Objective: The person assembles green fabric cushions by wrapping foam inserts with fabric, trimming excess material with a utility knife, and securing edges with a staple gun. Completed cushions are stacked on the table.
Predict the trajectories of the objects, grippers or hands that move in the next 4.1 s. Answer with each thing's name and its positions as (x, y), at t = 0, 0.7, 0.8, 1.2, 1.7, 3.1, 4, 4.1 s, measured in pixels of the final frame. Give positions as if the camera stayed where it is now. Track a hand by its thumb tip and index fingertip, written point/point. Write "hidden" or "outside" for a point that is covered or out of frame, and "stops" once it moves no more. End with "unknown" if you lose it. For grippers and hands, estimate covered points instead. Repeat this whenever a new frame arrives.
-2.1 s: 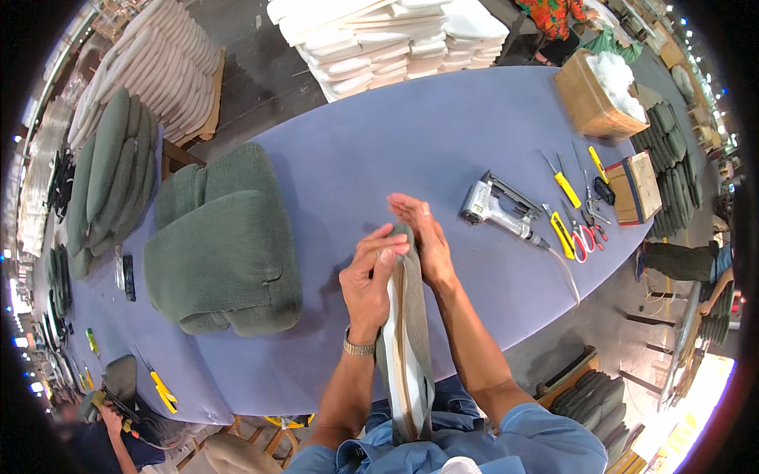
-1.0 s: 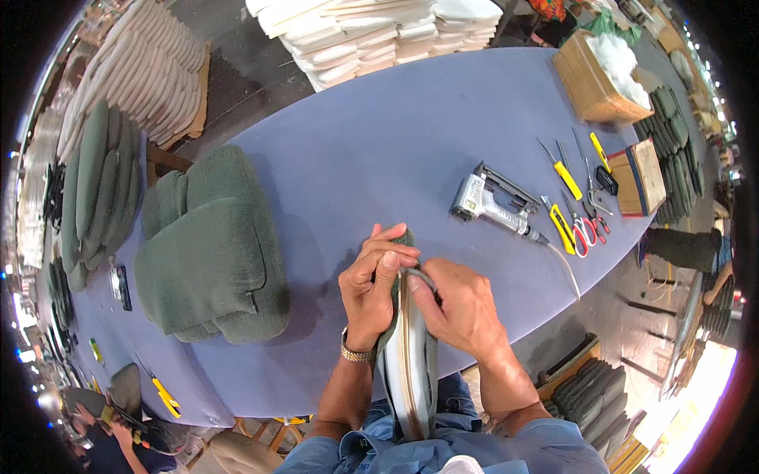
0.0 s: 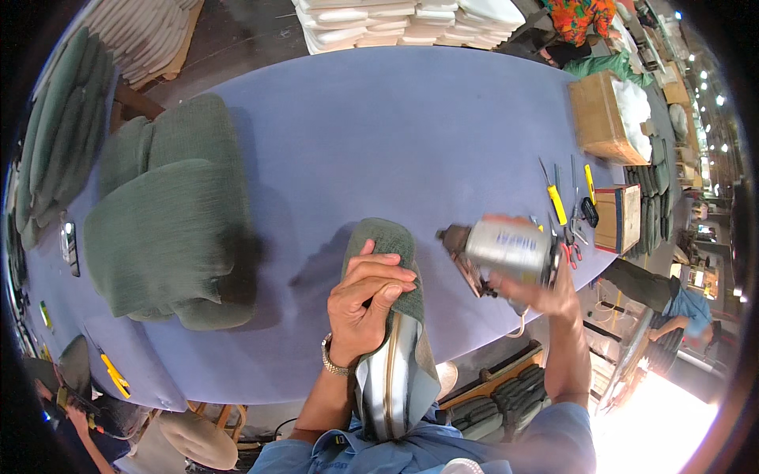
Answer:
green fabric cushion with open edge: (389, 326) (393, 313) (392, 313) (386, 312) (394, 311) (388, 327) (330, 278) (368, 287)
silver pneumatic staple gun: (504, 255) (479, 299) (480, 299) (481, 295) (487, 273) (436, 264) (465, 258) (466, 258)
left hand: (403, 284)/(411, 285) (411, 281)/(417, 277) (412, 283)/(419, 278) (411, 285)/(418, 278) (412, 262)/(423, 266) (406, 182)/(406, 222) (323, 142)/(282, 128) (358, 148)/(303, 103)
right hand: (495, 283)/(492, 221) (473, 328)/(463, 258) (472, 329)/(463, 258) (476, 325)/(462, 257) (493, 315)/(457, 234) (440, 288)/(424, 231) (450, 277)/(461, 255) (450, 277)/(462, 258)

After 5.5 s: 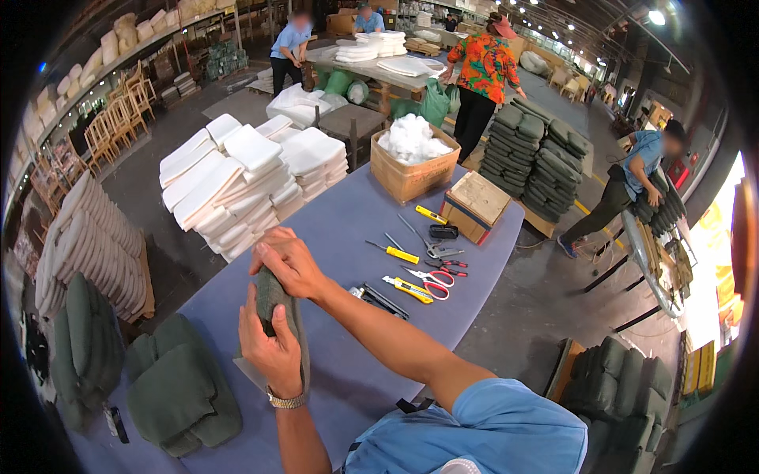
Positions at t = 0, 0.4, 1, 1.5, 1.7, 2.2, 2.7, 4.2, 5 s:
green fabric cushion with open edge: (279, 326) (270, 317) (273, 357) (258, 380) (262, 389) (293, 423) (311, 413) (354, 428) (324, 417)
left hand: (280, 305)/(252, 288) (279, 306)/(247, 293) (222, 330)/(219, 302) (177, 350)/(214, 343) (176, 384)/(200, 361) outside/(228, 455) outside/(283, 472) (308, 428)/(310, 435) (296, 421)/(303, 431)
right hand: (262, 249)/(260, 272) (253, 247)/(251, 271) (223, 301)/(218, 315) (219, 333)/(207, 327) (261, 352)/(254, 348) (326, 336)/(324, 335) (337, 310)/(331, 331) (306, 421)/(316, 408) (327, 352)/(326, 352)

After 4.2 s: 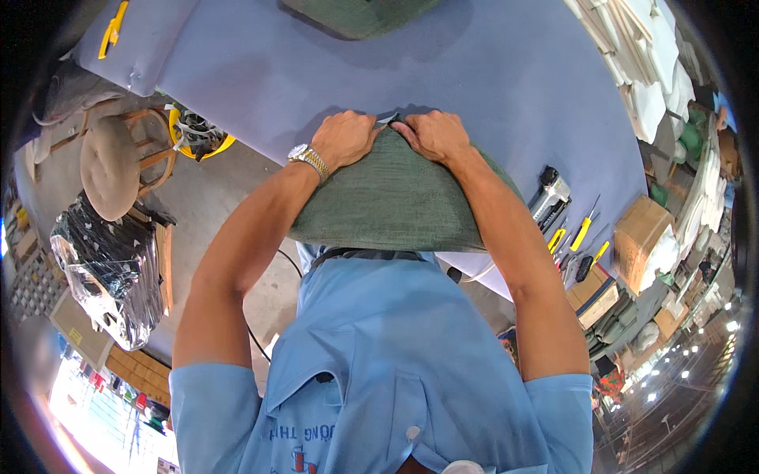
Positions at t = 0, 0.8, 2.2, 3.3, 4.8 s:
green fabric cushion with open edge: (397, 196) (415, 162) (426, 161) (547, 211) (446, 170)
left hand: (380, 130)/(365, 130) (382, 105)/(361, 111) (484, 126)/(462, 118) (544, 234)/(625, 106) (354, 220)/(378, 165)
right hand: (394, 127)/(412, 132) (536, 192)/(529, 181) (552, 164)/(525, 159) (528, 253)/(584, 197) (455, 209)/(475, 183)

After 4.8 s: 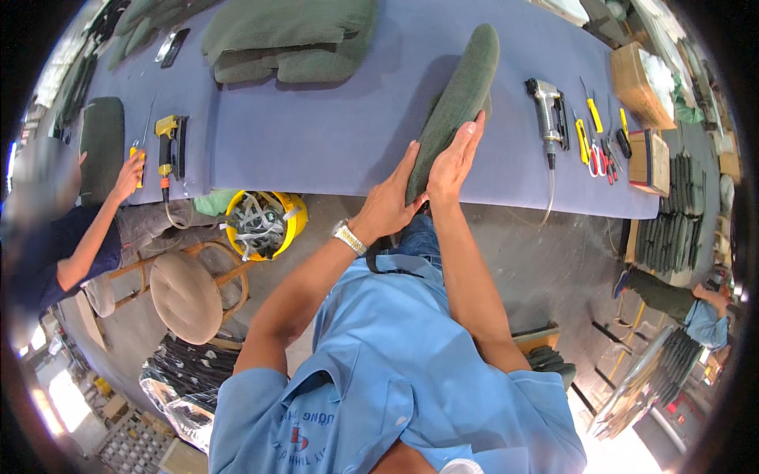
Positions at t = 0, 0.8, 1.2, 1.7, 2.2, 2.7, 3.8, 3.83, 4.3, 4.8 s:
green fabric cushion with open edge: (454, 113) (452, 112) (447, 113) (435, 112) (455, 58) (418, 32) (349, 62) (346, 62) (381, 50) (432, 56)
left hand: (423, 198)/(412, 141) (421, 198)/(404, 144) (448, 142)/(420, 96) (467, 83)/(438, 44) (468, 17)/outside outside outside outside (352, 114)/(331, 100) (398, 137)/(358, 118)
right hand: (476, 124)/(481, 113) (464, 134)/(469, 143) (474, 84)/(469, 98) (454, 97)/(452, 102) (493, 59)/(473, 61) (408, 132)/(402, 110) (359, 21)/(358, 40) (358, 26)/(360, 46) (427, 6)/(423, 33) (516, 5)/outside

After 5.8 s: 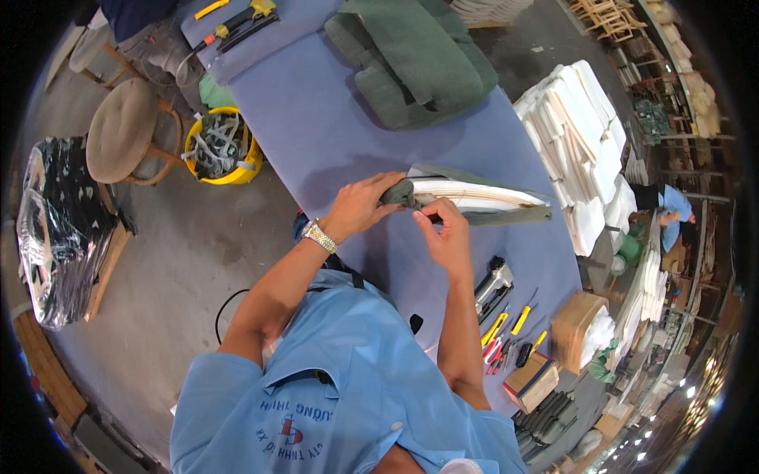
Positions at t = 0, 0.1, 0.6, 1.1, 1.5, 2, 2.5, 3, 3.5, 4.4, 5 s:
green fabric cushion with open edge: (465, 196) (467, 193) (458, 213) (466, 205) (493, 200) (511, 211) (495, 200) (454, 209) (454, 230) (457, 216) (446, 209)
large yellow utility knife: (495, 327) (495, 327) (495, 327) (495, 327) (495, 327) (495, 327) (495, 327) (495, 327) (493, 322) (399, 254) (385, 268)
left hand: (400, 209)/(403, 176) (402, 205)/(407, 172) (397, 213)/(424, 166) (396, 198)/(424, 151) (487, 161)/(518, 127) (498, 184)/(538, 151) (468, 138)/(488, 99) (370, 265)/(393, 240) (368, 282)/(390, 257) (364, 243)/(370, 234) (373, 234)/(375, 228)
right hand: (417, 214)/(426, 215) (419, 209)/(428, 212) (428, 233)/(433, 240) (417, 224)/(424, 228) (491, 188)/(479, 192) (527, 180)/(515, 189) (508, 189)/(509, 190) (408, 257)/(412, 253) (492, 322)/(504, 324) (381, 250)/(392, 241) (384, 245)/(384, 243)

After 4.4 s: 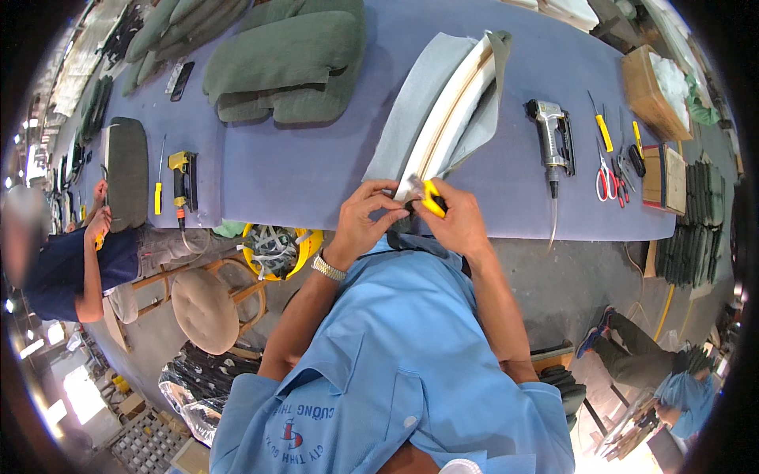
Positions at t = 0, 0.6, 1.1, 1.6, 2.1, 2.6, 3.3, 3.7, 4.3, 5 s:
green fabric cushion with open edge: (441, 118) (427, 124) (434, 129) (440, 128) (438, 124) (426, 125) (437, 125) (452, 131) (440, 125) (428, 115)
large yellow utility knife: (431, 198) (434, 216) (464, 243) (476, 173) (449, 149) (451, 160) (458, 162) (473, 169) (462, 154) (562, 76)
left hand: (403, 215)/(399, 205) (397, 205)/(395, 198) (402, 203)/(403, 197) (410, 204)/(409, 198) (411, 204)/(410, 199) (398, 198)/(398, 194) (406, 207)/(403, 202) (416, 214)/(413, 208) (402, 203)/(400, 202) (416, 205)/(372, 158)
right hand: (417, 209)/(418, 193) (418, 200)/(417, 199) (452, 246)/(476, 212) (430, 183)/(445, 164) (424, 144)/(434, 141) (430, 158)/(439, 157) (429, 165)/(447, 159) (447, 169)/(457, 168) (441, 155)/(447, 157) (528, 63)/(537, 44)

